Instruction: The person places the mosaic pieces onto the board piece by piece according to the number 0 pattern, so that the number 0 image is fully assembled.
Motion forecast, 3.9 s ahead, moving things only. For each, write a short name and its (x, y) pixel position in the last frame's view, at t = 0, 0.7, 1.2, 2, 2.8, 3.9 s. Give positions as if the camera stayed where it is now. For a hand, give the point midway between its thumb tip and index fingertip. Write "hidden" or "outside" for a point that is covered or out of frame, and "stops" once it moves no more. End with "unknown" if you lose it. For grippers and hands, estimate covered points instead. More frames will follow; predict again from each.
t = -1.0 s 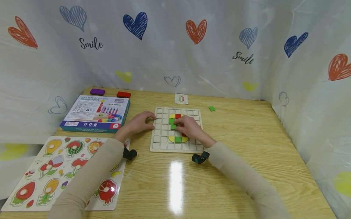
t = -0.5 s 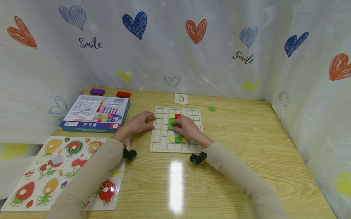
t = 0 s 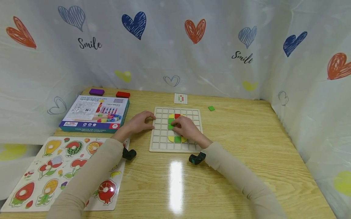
green square mosaic tile: (211, 108) (211, 108) (211, 108) (211, 108) (211, 118) (211, 119)
right hand: (171, 127) (194, 117) (215, 112) (211, 108) (211, 118) (210, 120)

